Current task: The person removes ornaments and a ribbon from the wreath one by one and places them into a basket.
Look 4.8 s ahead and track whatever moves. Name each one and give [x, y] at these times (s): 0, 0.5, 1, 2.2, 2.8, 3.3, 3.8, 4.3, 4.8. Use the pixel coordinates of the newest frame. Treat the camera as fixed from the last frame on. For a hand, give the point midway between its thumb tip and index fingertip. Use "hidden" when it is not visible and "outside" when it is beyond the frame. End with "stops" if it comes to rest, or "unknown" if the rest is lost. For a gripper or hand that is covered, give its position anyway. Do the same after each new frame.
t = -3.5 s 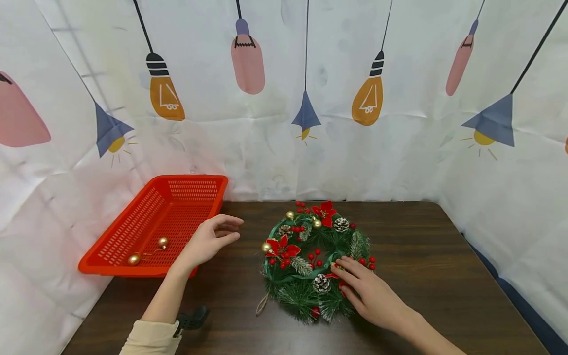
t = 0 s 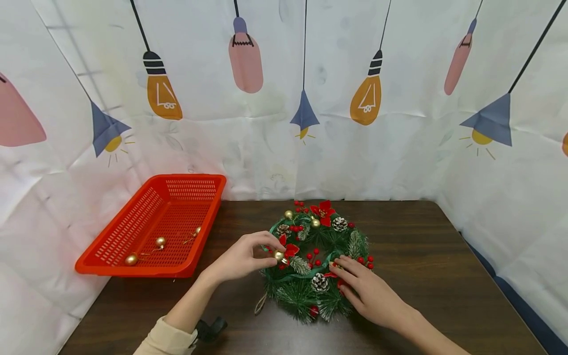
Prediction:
small gold ball ornament: [279, 255] [278, 250] [261, 237] [216, 224] [196, 224] [178, 226] [180, 231] [182, 237] [184, 242]
left hand: [272, 260] [272, 254] [254, 241] [206, 225] [187, 224] [168, 225] [169, 225] [195, 217] [228, 220]

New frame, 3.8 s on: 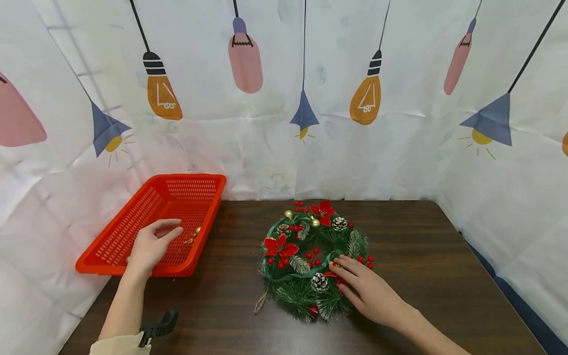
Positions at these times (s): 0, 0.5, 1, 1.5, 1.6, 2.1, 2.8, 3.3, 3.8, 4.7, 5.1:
small gold ball ornament: [180, 231] [182, 236] [184, 242] stops
small gold ball ornament: [288, 214] [288, 214] [288, 214] [288, 214] [288, 214] [288, 214] [274, 227] [274, 228] [274, 225] [283, 232] [285, 231]
left hand: [169, 225] [194, 217] [227, 220] [245, 224] [246, 225] [252, 229] [264, 226] [268, 229] [270, 227] [279, 234] [280, 234]

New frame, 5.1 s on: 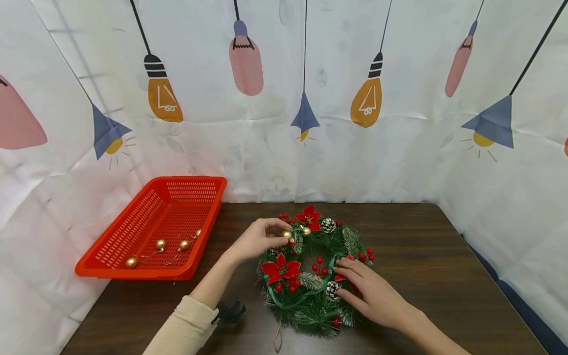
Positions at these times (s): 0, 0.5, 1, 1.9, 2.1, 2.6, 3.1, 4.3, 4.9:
small gold ball ornament: [287, 235] [274, 229] [260, 225] [227, 217] [217, 215] [196, 220] [184, 224] [179, 258] [179, 258]
left hand: [281, 237] [268, 232] [253, 227] [219, 218] [209, 217] [188, 219] [174, 222] [170, 223] [199, 216]

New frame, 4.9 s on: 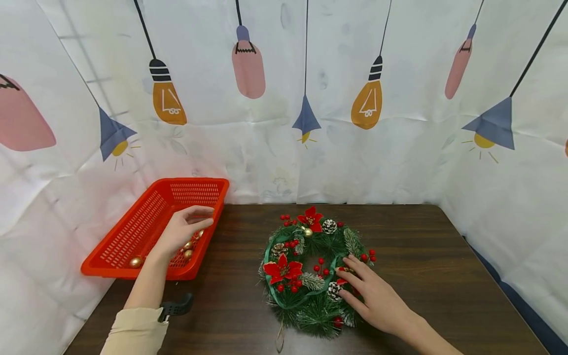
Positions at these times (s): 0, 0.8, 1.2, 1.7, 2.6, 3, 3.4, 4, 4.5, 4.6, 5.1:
small gold ball ornament: [308, 232] [308, 232] [308, 232] [308, 232] [307, 232] [308, 232] [308, 232] [308, 232] [307, 225] [307, 221] [302, 212]
left hand: [202, 217] [240, 211] [262, 215] [283, 221] [302, 229] [303, 233] [303, 236] [304, 234] [302, 226] [301, 222] [296, 212]

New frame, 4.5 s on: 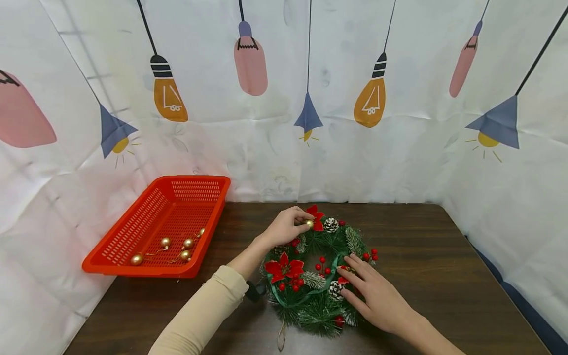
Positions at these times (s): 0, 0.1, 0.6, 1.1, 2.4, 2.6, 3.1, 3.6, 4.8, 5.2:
small gold ball ornament: [309, 224] [309, 220] [304, 210] [298, 205] [275, 202] [270, 201] [255, 202] [238, 205] [193, 248] [193, 248]
left hand: [304, 224] [303, 221] [298, 211] [291, 204] [267, 202] [262, 201] [247, 201] [230, 205] [181, 220] [201, 224]

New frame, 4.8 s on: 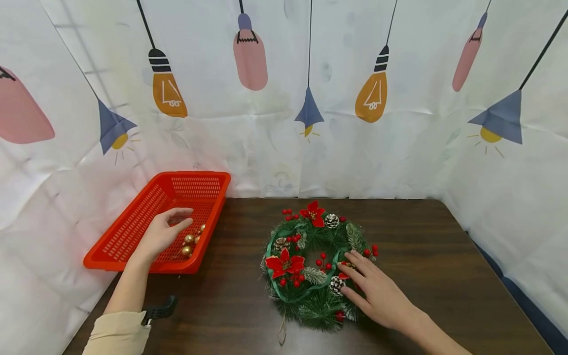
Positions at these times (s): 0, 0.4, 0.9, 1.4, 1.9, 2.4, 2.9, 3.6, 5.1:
green ribbon: [274, 285] [274, 285] [274, 285] [274, 285] [275, 282] [276, 279] [271, 271] [262, 261] [222, 226]
left hand: [181, 216] [201, 221] [239, 237] [260, 253] [260, 254] [257, 251] [250, 249] [238, 242] [154, 190]

